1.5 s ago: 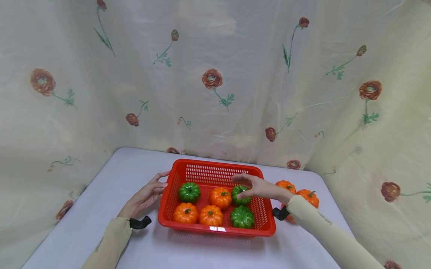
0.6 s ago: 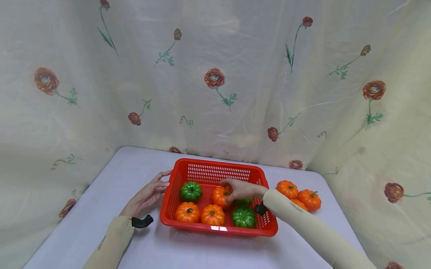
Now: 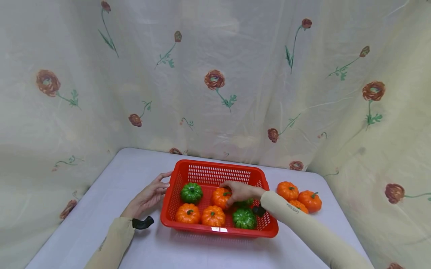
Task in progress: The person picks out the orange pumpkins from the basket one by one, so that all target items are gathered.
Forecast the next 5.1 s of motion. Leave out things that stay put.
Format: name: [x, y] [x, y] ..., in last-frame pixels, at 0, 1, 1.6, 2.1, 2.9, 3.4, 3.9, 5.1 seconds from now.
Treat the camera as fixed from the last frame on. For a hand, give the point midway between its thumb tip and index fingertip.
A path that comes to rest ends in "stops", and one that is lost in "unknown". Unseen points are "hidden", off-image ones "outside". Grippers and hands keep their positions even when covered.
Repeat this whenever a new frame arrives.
orange pumpkin: [222, 197] [238, 189] [281, 197] [319, 209] [325, 222] stops
right hand: [226, 192] [243, 182] [283, 190] [316, 201] [323, 213] [322, 203] [289, 182] [219, 206]

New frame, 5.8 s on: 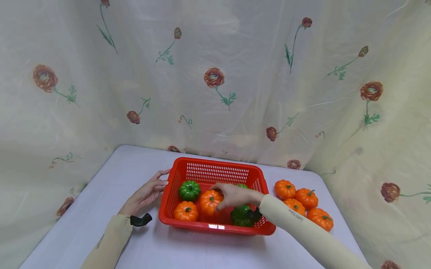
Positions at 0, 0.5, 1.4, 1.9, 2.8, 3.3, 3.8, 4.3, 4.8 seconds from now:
orange pumpkin: [211, 203] [235, 195] [301, 225] [301, 233] stops
right hand: [217, 196] [239, 188] [303, 215] [303, 223] [292, 201] [241, 190] [210, 195] [199, 200] [195, 204]

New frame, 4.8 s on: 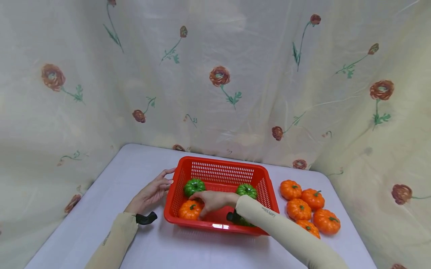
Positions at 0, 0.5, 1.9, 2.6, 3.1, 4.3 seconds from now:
orange pumpkin: [191, 211] [196, 208] [255, 209] [303, 238] [313, 259] [316, 261]
right hand: [200, 204] [205, 200] [263, 201] [308, 229] [317, 249] [316, 250]

